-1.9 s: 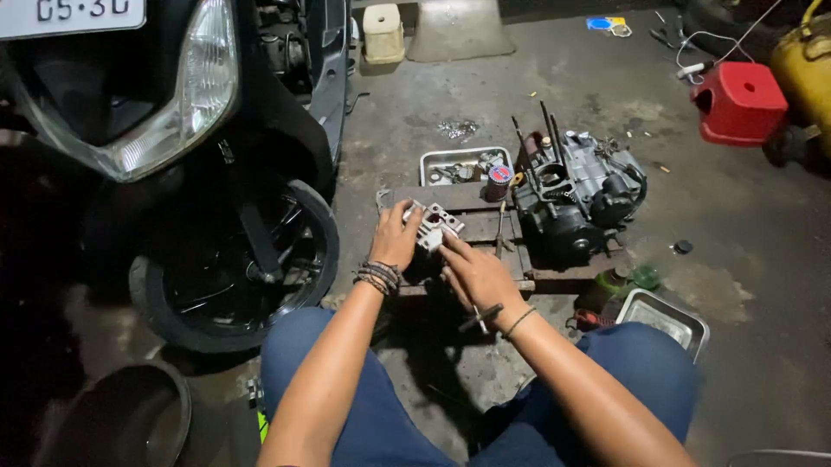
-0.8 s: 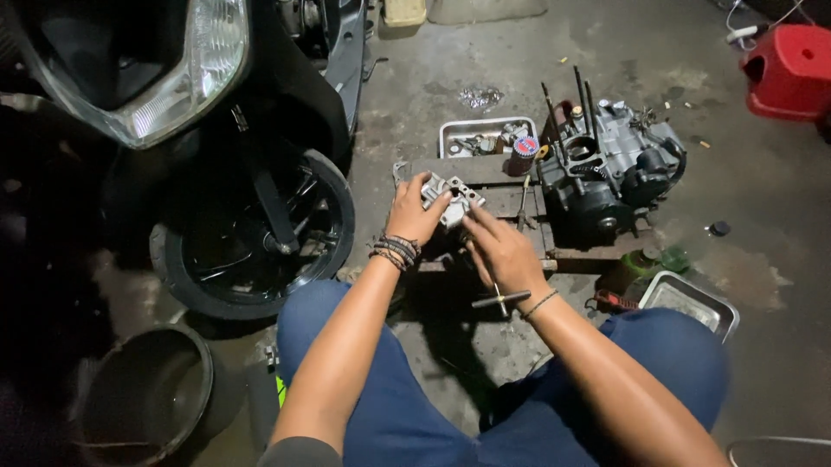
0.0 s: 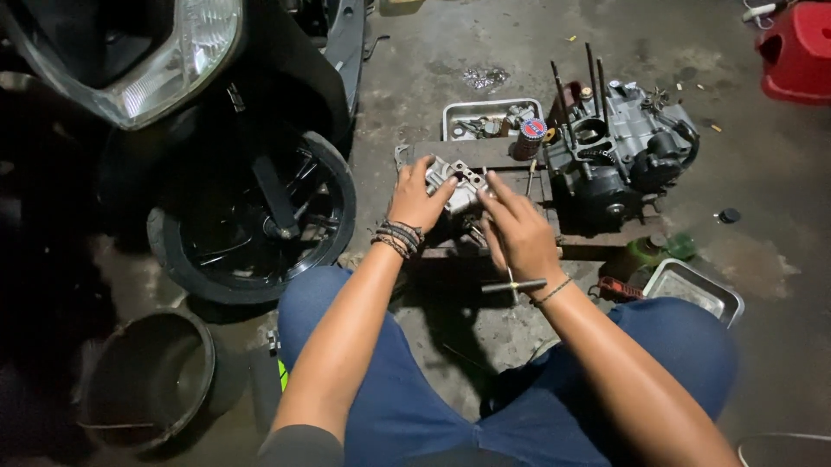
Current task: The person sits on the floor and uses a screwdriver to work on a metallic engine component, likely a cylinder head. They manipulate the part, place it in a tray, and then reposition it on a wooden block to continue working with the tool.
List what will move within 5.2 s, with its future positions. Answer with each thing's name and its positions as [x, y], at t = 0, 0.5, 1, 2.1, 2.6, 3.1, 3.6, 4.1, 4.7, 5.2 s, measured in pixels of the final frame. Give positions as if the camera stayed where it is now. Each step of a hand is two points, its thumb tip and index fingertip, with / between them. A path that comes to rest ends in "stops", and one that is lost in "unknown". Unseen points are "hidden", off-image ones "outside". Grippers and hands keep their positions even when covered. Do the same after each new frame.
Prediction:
T-handle wrench: [508, 271] [496, 278] [494, 277] [491, 275] [490, 276] [494, 279] [485, 276] [493, 272] stops
left hand: [454, 180]/[432, 159] [456, 180]/[433, 159] [451, 178]/[434, 160] [452, 175]/[433, 159] [444, 164]/[436, 158] [457, 179]/[435, 158] [449, 167]/[434, 157] [454, 182]/[433, 161] [455, 174]/[435, 157] [458, 184]/[434, 159]
right hand: [487, 217]/[478, 193] [471, 243]/[463, 216] [470, 240]/[460, 216] [467, 239]/[464, 214] [466, 239]/[462, 213] [468, 242]/[465, 216] [468, 241]/[461, 214] [471, 236]/[463, 220] [476, 237]/[464, 215] [476, 231]/[466, 210]

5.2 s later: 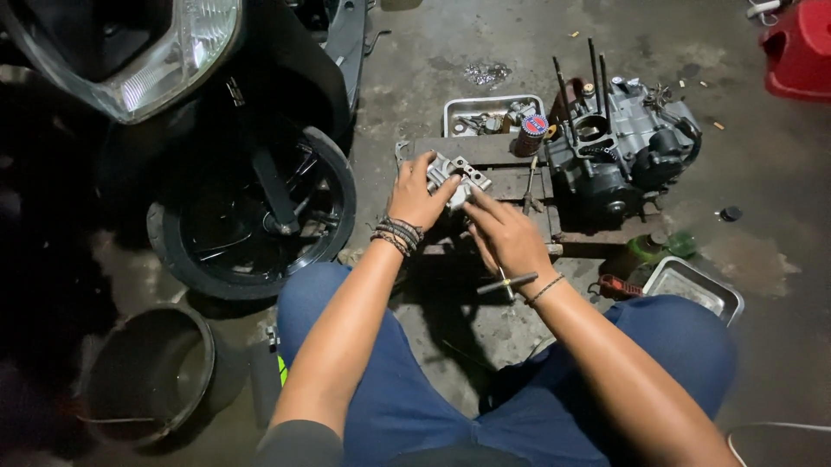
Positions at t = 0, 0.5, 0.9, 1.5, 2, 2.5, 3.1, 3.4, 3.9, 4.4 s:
left hand: [457, 179]/[433, 155] [453, 168]/[435, 152] [454, 174]/[434, 155] [455, 170]/[434, 152] [458, 174]/[434, 154] [454, 179]/[432, 158] [439, 163]/[430, 158] [448, 176]/[431, 157] [454, 173]/[427, 156] [454, 186]/[416, 164]

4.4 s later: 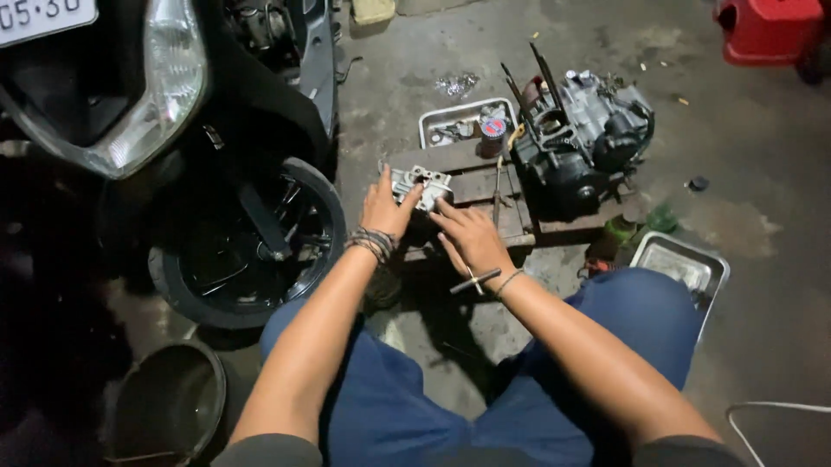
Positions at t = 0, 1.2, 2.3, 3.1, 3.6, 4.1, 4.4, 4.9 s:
T-handle wrench: [466, 266] [466, 267] [465, 259] [465, 262] [463, 262] [468, 254] stops
left hand: [421, 185]/[385, 169] [422, 191]/[394, 169] [420, 189]/[393, 170] [416, 187]/[385, 173] [414, 185]/[386, 161] [415, 182]/[407, 169] stops

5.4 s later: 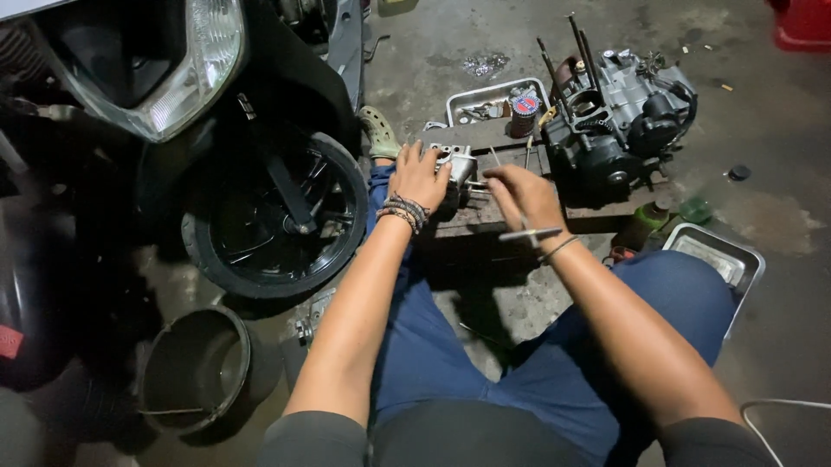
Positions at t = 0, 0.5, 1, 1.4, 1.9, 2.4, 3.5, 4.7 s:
T-handle wrench: [521, 218] [550, 195] [537, 179] [515, 192] [517, 206] [519, 204] [557, 185] [536, 207]
left hand: [447, 166]/[437, 155] [447, 166]/[437, 154] [445, 165]/[436, 154] [450, 168]/[438, 154] [465, 195]/[439, 156] [463, 199]/[440, 159] [455, 188]/[430, 154] [474, 193]/[442, 188]
right hand: [493, 184]/[485, 175] [543, 169]/[528, 134] [530, 181]/[503, 154] [512, 185]/[498, 172] [496, 207]/[486, 193] [504, 206]/[488, 185] [544, 189]/[518, 167] [518, 204]/[504, 203]

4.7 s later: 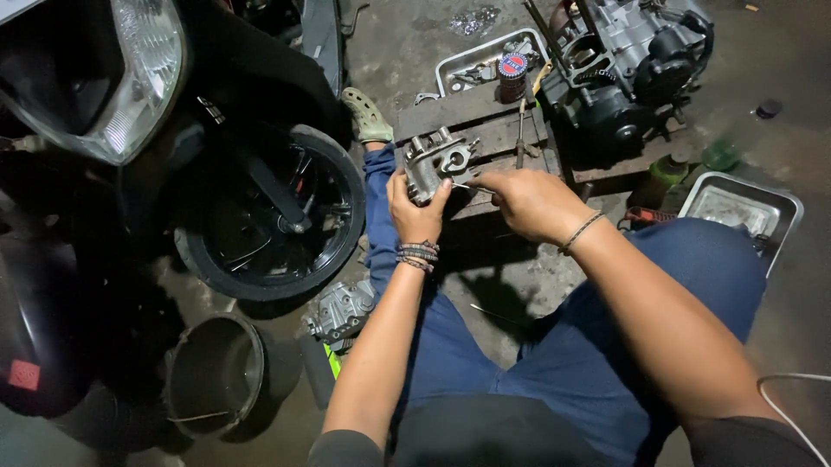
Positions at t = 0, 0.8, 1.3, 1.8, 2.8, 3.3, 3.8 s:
silver cylinder head: [436, 161] [440, 180] [440, 180] [439, 181] stops
T-handle wrench: [519, 195] [519, 185] [518, 182] [507, 187] [496, 186] stops
left hand: [452, 182]/[418, 179] [465, 209]/[424, 198] [465, 210]/[424, 198] [462, 209]/[422, 197] [464, 209]/[404, 158] stops
right hand: [499, 194]/[484, 193] [497, 188]/[477, 173] [498, 181]/[481, 170] [488, 184]/[459, 163] [492, 189]/[453, 162] stops

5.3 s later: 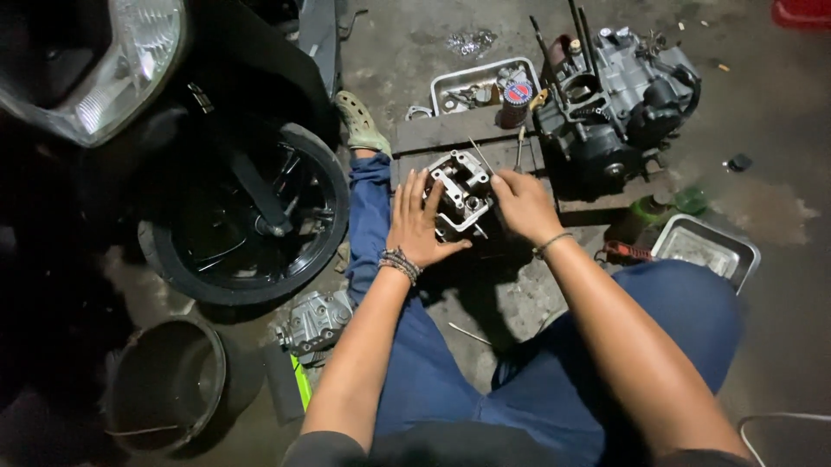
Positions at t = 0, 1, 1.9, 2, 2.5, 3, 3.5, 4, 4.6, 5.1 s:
silver cylinder head: [460, 192] [454, 190] [453, 182] stops
T-handle wrench: [506, 192] [606, 149] [544, 186] [526, 194] [510, 189] [520, 176] [542, 172] [529, 175] stops
left hand: [471, 247]/[440, 177] [464, 237]/[420, 168] [466, 229]/[417, 166] [468, 230]/[417, 165] [464, 232]/[416, 167] [460, 232]/[417, 167] [463, 225]/[412, 166] [471, 301]/[454, 254] [469, 306]/[463, 289] [469, 305]/[464, 289]
right hand: [494, 177]/[496, 174] [597, 126]/[602, 123] [505, 172]/[500, 176] [494, 178]/[492, 184] [487, 179]/[478, 178] [488, 169]/[485, 173] [495, 163]/[481, 158] [491, 166]/[480, 162] stops

